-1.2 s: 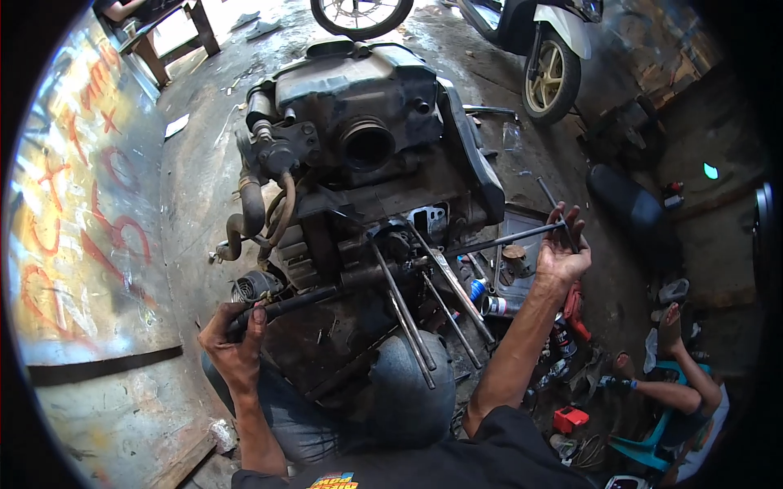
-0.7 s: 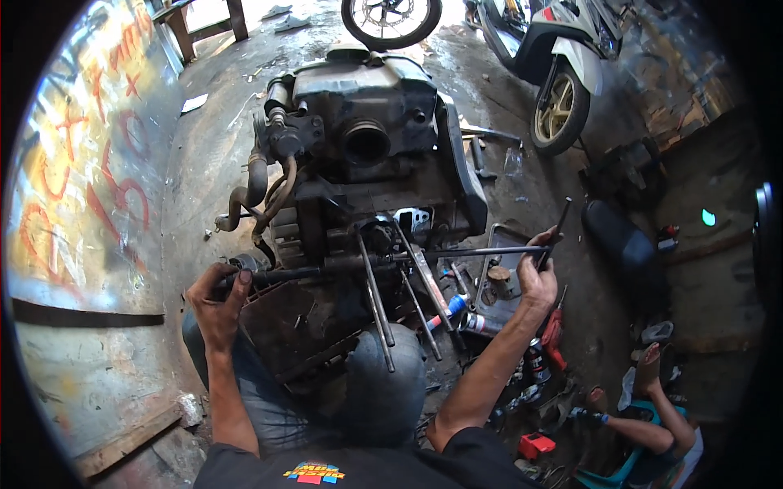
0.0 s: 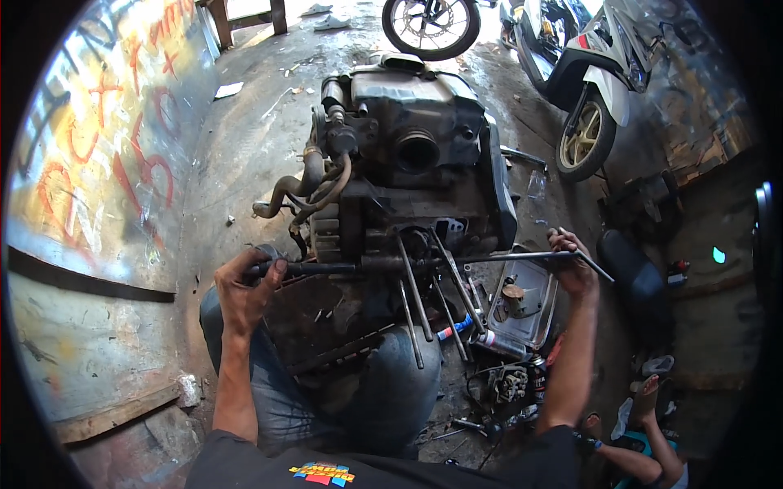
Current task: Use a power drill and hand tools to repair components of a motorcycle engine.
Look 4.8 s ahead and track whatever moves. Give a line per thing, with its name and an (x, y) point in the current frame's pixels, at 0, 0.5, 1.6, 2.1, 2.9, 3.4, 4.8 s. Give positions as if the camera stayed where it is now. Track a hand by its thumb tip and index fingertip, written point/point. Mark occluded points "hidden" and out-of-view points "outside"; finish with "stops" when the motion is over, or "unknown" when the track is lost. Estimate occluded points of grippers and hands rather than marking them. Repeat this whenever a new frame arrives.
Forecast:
metal T-handle socket wrench: (520, 256) (513, 273) (522, 269) (529, 268) (514, 255) (511, 263) (521, 262)
right hand: (569, 231)/(565, 233) (560, 241)/(556, 253) (602, 271)/(581, 268) (608, 282)/(599, 254) (565, 247)/(556, 242) (551, 242)/(559, 260) (606, 259)/(575, 254)

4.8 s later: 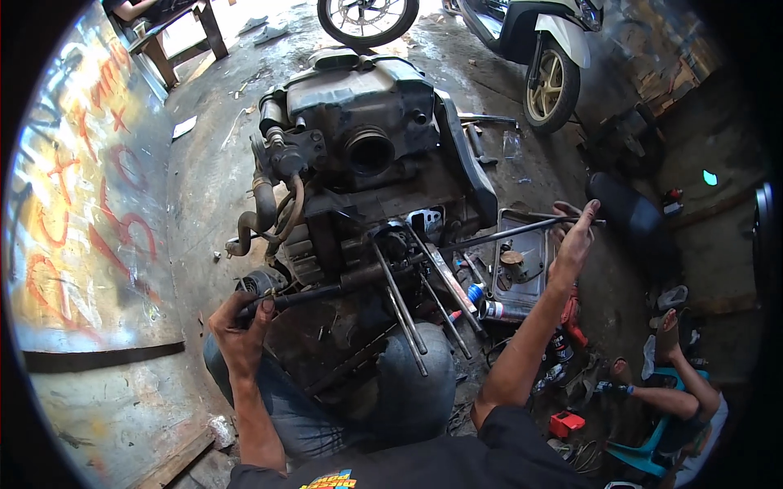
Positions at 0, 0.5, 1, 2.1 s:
right hand: (600, 211)/(568, 211) (588, 232)/(571, 224) (559, 211)/(558, 222) (566, 214)/(562, 218)

